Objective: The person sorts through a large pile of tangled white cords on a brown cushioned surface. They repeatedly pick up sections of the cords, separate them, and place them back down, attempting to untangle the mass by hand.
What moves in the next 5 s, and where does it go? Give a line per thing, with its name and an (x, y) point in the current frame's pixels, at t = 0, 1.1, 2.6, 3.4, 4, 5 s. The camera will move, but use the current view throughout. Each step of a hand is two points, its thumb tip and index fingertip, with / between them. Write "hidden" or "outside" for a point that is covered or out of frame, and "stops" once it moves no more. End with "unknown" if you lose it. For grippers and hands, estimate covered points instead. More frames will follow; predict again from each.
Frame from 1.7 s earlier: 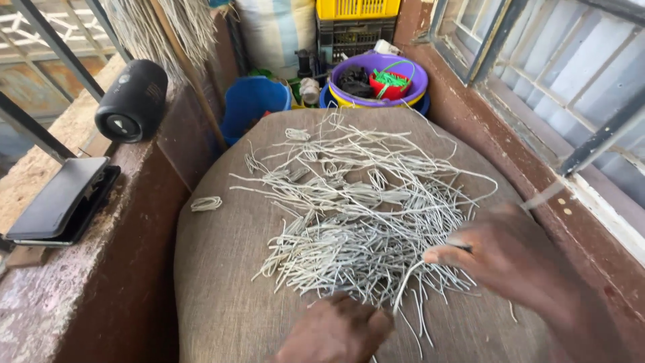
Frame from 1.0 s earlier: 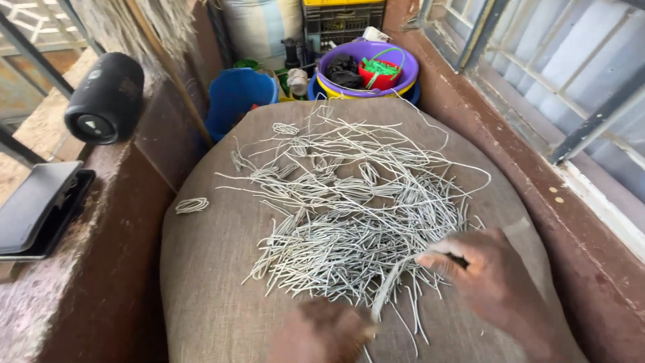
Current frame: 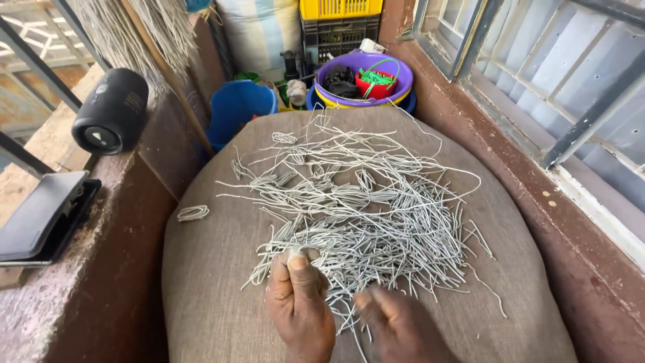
white cord strand: (328, 270) (367, 246) (388, 274) (373, 271) (373, 289) (368, 281)
left hand: (301, 261)/(324, 261) (314, 264)/(324, 263) (356, 283)/(353, 278) (345, 277)/(347, 276) (336, 295)/(361, 267) (341, 286)/(354, 262)
right hand: (363, 292)/(380, 319) (413, 274)/(409, 264) (415, 283)/(417, 274) (389, 284)/(397, 271) (387, 294)/(433, 299) (383, 294)/(402, 309)

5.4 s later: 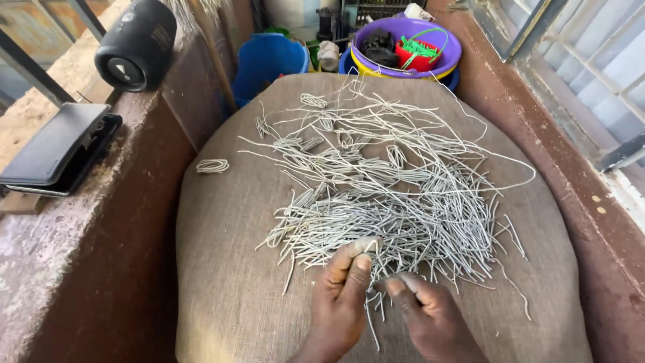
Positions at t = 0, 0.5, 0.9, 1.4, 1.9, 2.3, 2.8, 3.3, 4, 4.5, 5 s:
white cord strand: (377, 257) (397, 247) (405, 273) (398, 264) (386, 260) (392, 257) (388, 261) (385, 321) (395, 330) hidden hidden
pile of tangled white cords: (388, 205) (388, 205) (388, 205) (388, 205) (388, 205) (388, 205) (388, 205) (388, 205) (388, 205) (388, 200) (401, 231)
left hand: (368, 263)/(377, 241) (363, 241)/(375, 236) (400, 278)/(413, 252) (385, 268)/(380, 269) (373, 269)/(384, 261) (379, 262)/(387, 255) (373, 268)/(383, 274) (364, 329)/(375, 328) (385, 338)/(380, 340) (346, 220)/(342, 205) (305, 246)/(301, 225)
right hand: (394, 287)/(376, 292) (417, 276)/(398, 286) (407, 285)/(391, 278) (407, 275)/(407, 273) (394, 278)/(383, 270) (398, 271)/(386, 272) (397, 277)/(379, 278) (397, 329)/(387, 324) (407, 335)/(429, 347) (370, 252)/(368, 234) (398, 257)/(394, 243)

